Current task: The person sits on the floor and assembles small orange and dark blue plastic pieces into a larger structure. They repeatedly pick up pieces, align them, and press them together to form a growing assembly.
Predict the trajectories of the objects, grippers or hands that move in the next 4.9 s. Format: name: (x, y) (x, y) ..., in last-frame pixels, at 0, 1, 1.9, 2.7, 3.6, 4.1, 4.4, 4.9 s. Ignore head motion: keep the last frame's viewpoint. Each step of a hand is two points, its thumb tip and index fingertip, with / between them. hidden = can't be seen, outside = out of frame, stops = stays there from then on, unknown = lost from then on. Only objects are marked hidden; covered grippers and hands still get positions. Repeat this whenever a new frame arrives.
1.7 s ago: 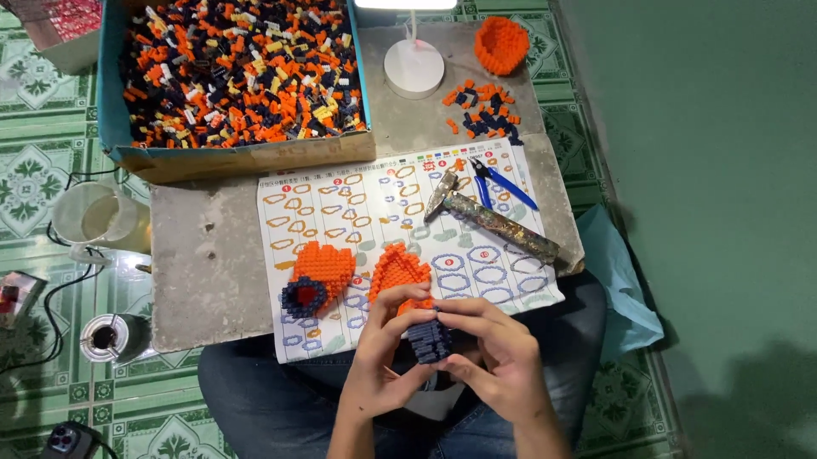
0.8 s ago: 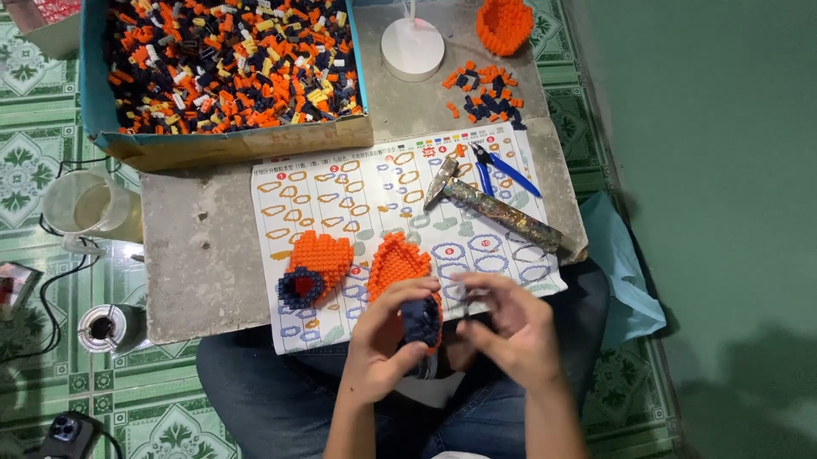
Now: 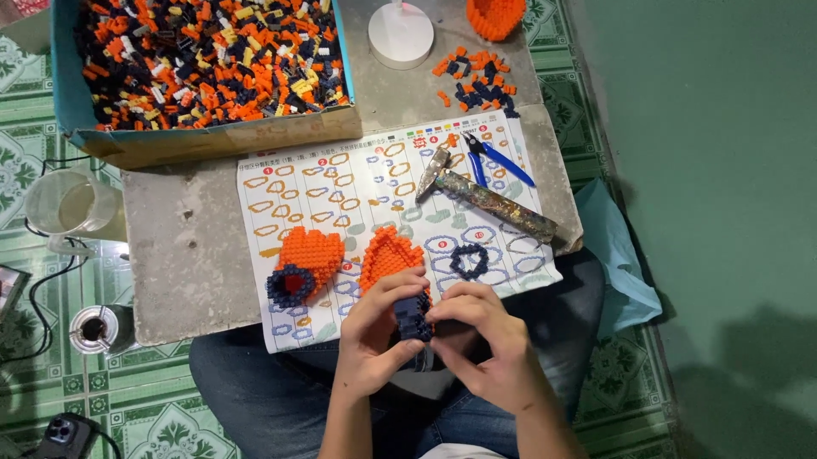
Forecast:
orange and dark blue brick assembly: (412, 316) (426, 335) (438, 340) stops
left hand: (428, 346)/(424, 293) (441, 365)/(441, 311) (425, 330)/(442, 299) (439, 339)/(445, 300) (449, 368)/(451, 306) (453, 376)/(453, 317) (453, 373)/(452, 318) (453, 367)/(448, 311)
right hand: (436, 350)/(432, 318) (449, 367)/(443, 328) (443, 361)/(438, 316) (446, 348)/(436, 321) (454, 370)/(451, 317) (456, 378)/(455, 330) (458, 379)/(456, 331) (459, 373)/(457, 324)

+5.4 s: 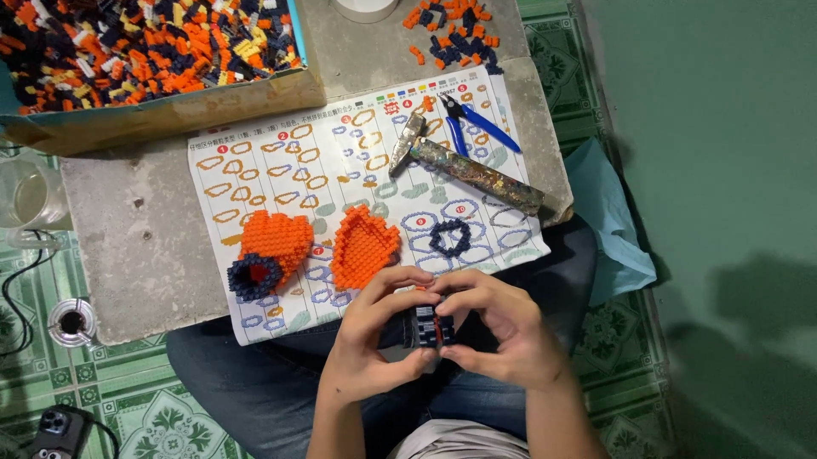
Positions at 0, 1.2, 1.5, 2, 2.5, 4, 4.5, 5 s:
orange and dark blue brick assembly: (425, 324) (421, 333) (418, 329) (392, 319) (378, 317) (390, 329) stops
dark blue brick ring: (446, 325) (439, 334) (441, 326) (493, 233) (479, 228) stops
left hand: (435, 357)/(439, 300) (433, 365)/(429, 315) (431, 358)/(427, 307) (369, 345)/(378, 288) (330, 332)/(360, 271) (417, 347)/(403, 306) (416, 341)/(406, 314) (417, 343)/(410, 306)
right hand: (446, 357)/(444, 317) (437, 363)/(432, 316) (437, 362)/(442, 319) (481, 253)/(493, 216) (452, 270)/(453, 250) (423, 322)/(421, 301) (426, 327)/(421, 305) (418, 334)/(419, 299)

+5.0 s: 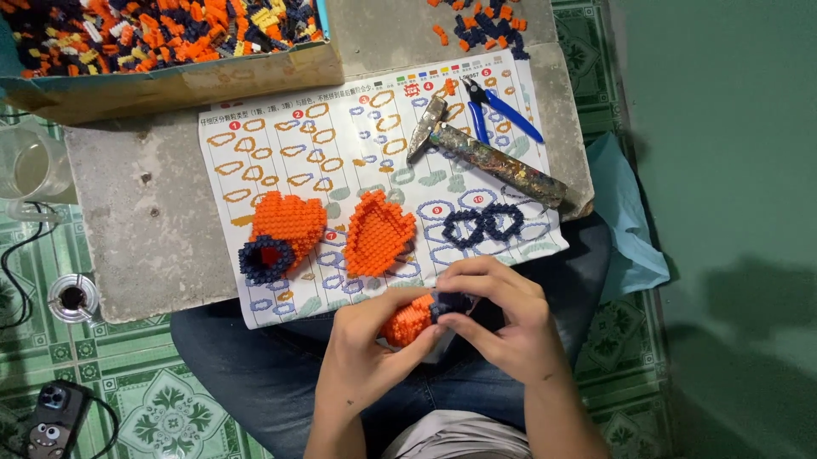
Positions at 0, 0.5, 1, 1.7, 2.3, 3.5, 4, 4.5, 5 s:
orange and dark blue brick assembly: (415, 319) (432, 325) (437, 330) (434, 328) (438, 313) (431, 292) (435, 289) (442, 304) (445, 305)
left hand: (438, 335)/(432, 296) (440, 343)/(438, 305) (446, 346)/(440, 310) (429, 334)/(422, 314) (434, 344)/(427, 319) (408, 307)/(400, 266) (426, 309)/(416, 267) (417, 320)/(418, 267) (434, 326)/(423, 270)
right hand: (438, 325)/(441, 289) (445, 339)/(447, 310) (445, 360)/(446, 309) (440, 369)/(446, 308) (444, 332)/(446, 310) (436, 315)/(442, 270) (442, 303)/(441, 275) (457, 303)/(452, 273) (455, 308)/(453, 280)

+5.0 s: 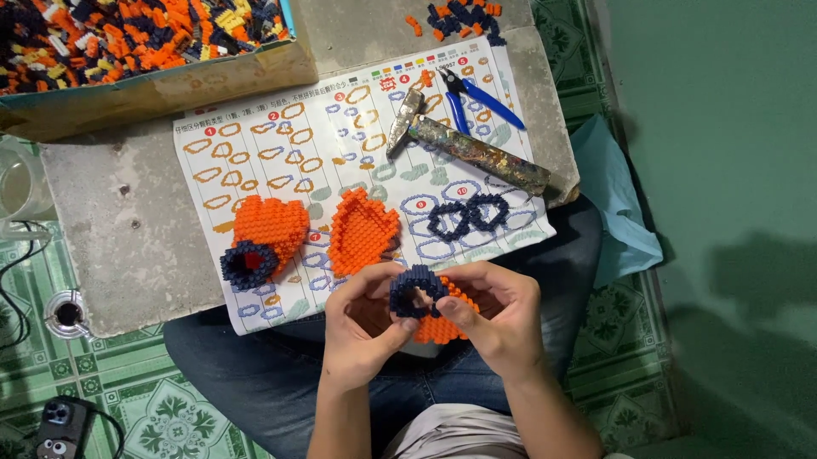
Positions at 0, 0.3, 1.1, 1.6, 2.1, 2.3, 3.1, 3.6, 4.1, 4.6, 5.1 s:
orange and dark blue brick assembly: (431, 305) (431, 305) (429, 314) (434, 320) (425, 305) (423, 305) (422, 284) (423, 281) (424, 272) (431, 277) (419, 280)
dark blue brick ring: (486, 212) (486, 212) (486, 212) (486, 212) (486, 212) (486, 212) (497, 213) (482, 228) (422, 271) (413, 268) (400, 263)
left hand: (421, 326)/(408, 271) (420, 328)/(406, 272) (417, 335)/(398, 272) (420, 348)/(394, 271) (417, 324)/(388, 262) (413, 326)/(389, 270) (412, 309)/(394, 244) (404, 301)/(397, 229) (413, 305)/(398, 238) (394, 306)/(403, 235) (386, 275)/(395, 227)
right hand: (441, 309)/(440, 280) (438, 309)/(439, 280) (439, 312)/(435, 281) (449, 294)/(433, 271) (439, 303)/(420, 262) (429, 309)/(417, 265) (490, 235)/(497, 205) (481, 263)/(497, 209) (419, 306)/(439, 245) (404, 299)/(425, 250) (399, 311)/(413, 253)

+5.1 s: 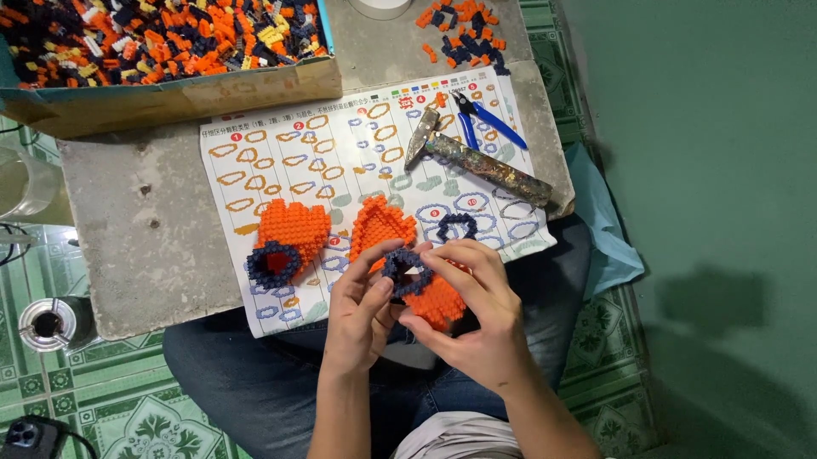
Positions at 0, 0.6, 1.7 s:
orange and dark blue brick assembly: (425, 288) (438, 280) (445, 315)
dark blue brick ring: (407, 272) (426, 288) (445, 327)
left hand: (392, 284)/(398, 240) (426, 320)/(422, 264) (450, 345)/(440, 300)
right hand: (407, 318)/(424, 260) (442, 303)/(443, 260) (455, 345)/(459, 319)

